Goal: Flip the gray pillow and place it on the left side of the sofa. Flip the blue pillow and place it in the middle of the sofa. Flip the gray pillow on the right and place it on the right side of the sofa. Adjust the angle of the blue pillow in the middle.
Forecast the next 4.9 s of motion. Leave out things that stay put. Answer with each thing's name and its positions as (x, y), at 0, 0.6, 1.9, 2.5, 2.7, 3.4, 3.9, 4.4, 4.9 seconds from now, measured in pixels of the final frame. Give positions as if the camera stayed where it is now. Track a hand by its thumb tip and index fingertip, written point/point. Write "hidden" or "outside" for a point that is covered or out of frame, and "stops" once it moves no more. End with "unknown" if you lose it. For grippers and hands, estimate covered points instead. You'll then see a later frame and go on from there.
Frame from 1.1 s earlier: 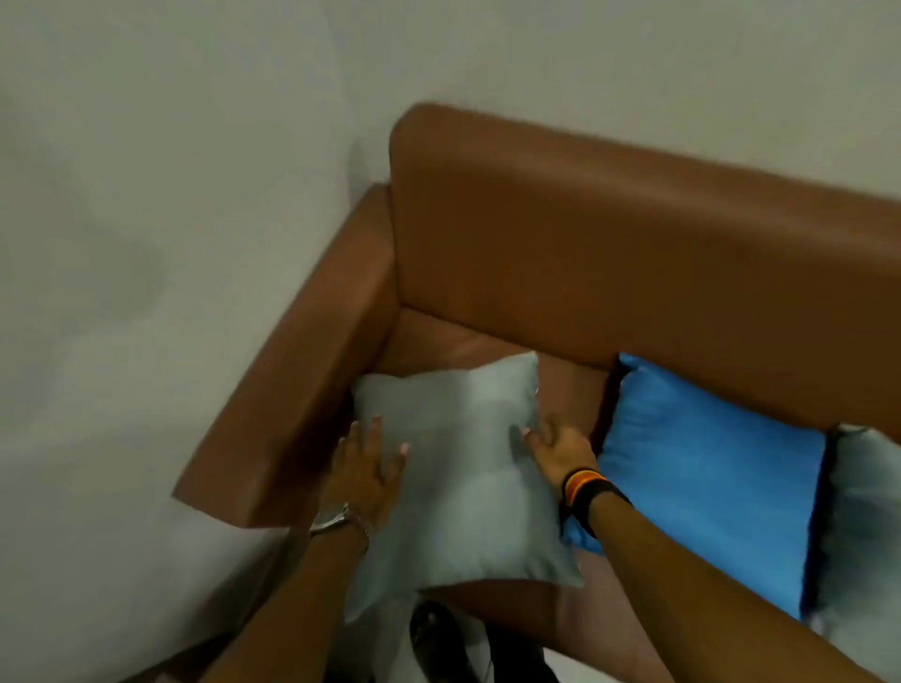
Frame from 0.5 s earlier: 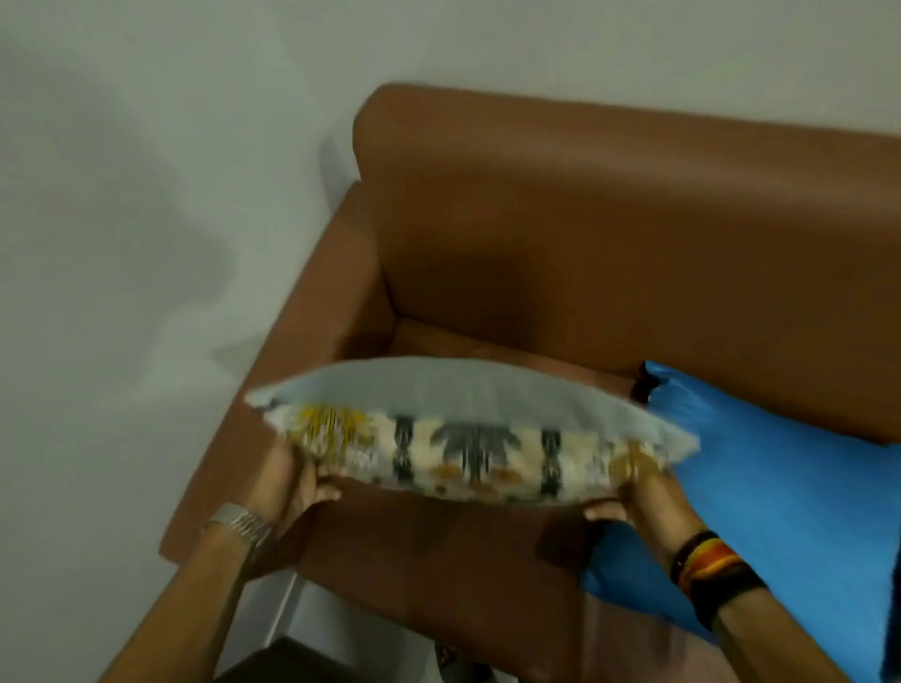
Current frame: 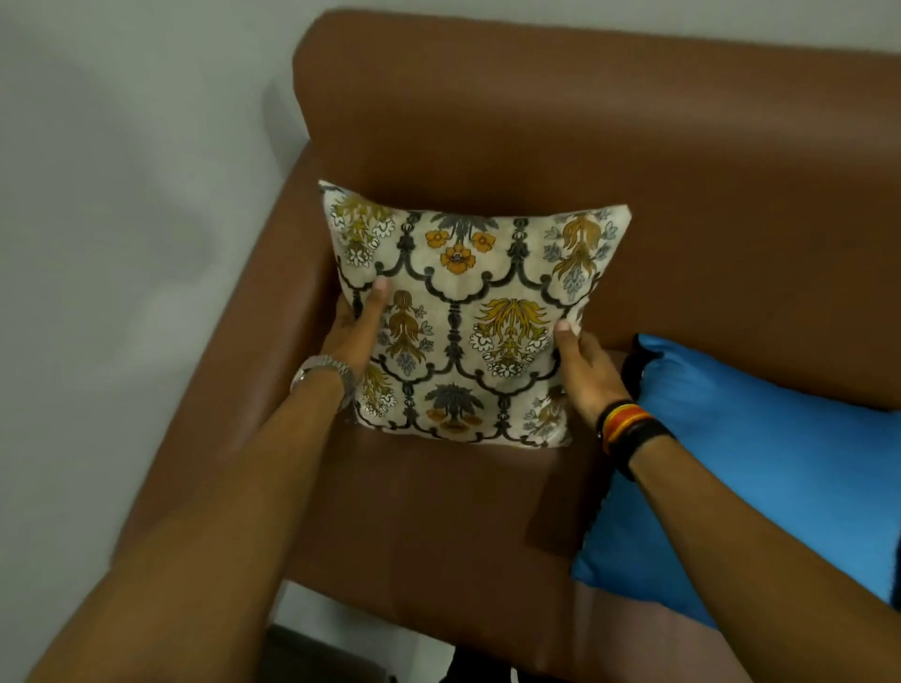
cream floral pillow with gray back: (466, 323) (427, 332) stops
blue pillow with fan pattern: (753, 486) (756, 499) (810, 400) (884, 417) (884, 417) (884, 417) (884, 417) (884, 417) (818, 407)
left hand: (383, 270)/(356, 272) (690, 468)/(637, 421) (764, 396)/(652, 362) outside outside outside outside outside (757, 417)/(669, 401)
right hand: (561, 315)/(567, 322) (826, 508)/(881, 501) outside outside outside outside outside outside outside

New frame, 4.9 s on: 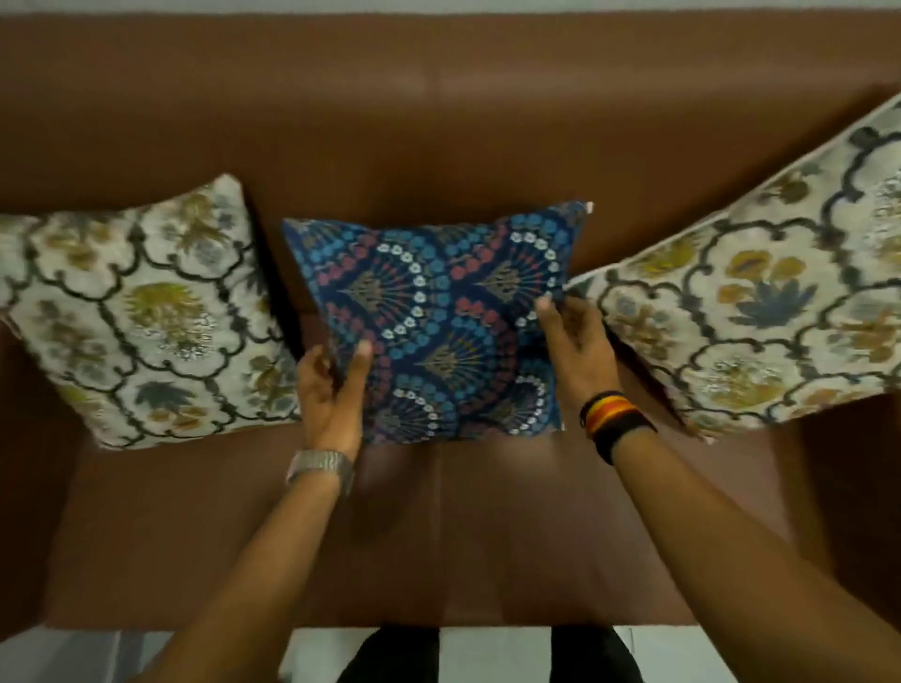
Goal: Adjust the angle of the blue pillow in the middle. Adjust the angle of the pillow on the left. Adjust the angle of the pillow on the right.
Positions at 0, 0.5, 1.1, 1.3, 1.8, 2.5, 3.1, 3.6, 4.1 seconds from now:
cream floral pillow with gray back: (155, 321) (155, 321) (155, 321) (155, 321) (198, 315) (169, 282) (97, 298) stops
blue pillow with fan pattern: (443, 324) (415, 309) (436, 282) (463, 276) (463, 276) (463, 276) (414, 280) (448, 260) (448, 257)
cream floral pillow with gray back: (767, 303) (767, 303) (767, 303) (767, 303) (767, 303) (767, 303) (767, 303) (767, 303) (834, 287)
left hand: (366, 345)/(337, 349) (334, 348)/(388, 365) (347, 338)/(379, 356) (224, 405)/(248, 425) outside/(32, 331) outside/(85, 348) (334, 333)/(377, 357) (396, 315)/(402, 321) (596, 371)/(538, 381)
right hand: (542, 297)/(561, 299) (390, 209)/(437, 204) (422, 211)/(478, 174) (306, 301)/(344, 240) (72, 262)/(201, 257) outside/(82, 161) (343, 231)/(442, 182) (434, 213)/(517, 160) (809, 214)/outside

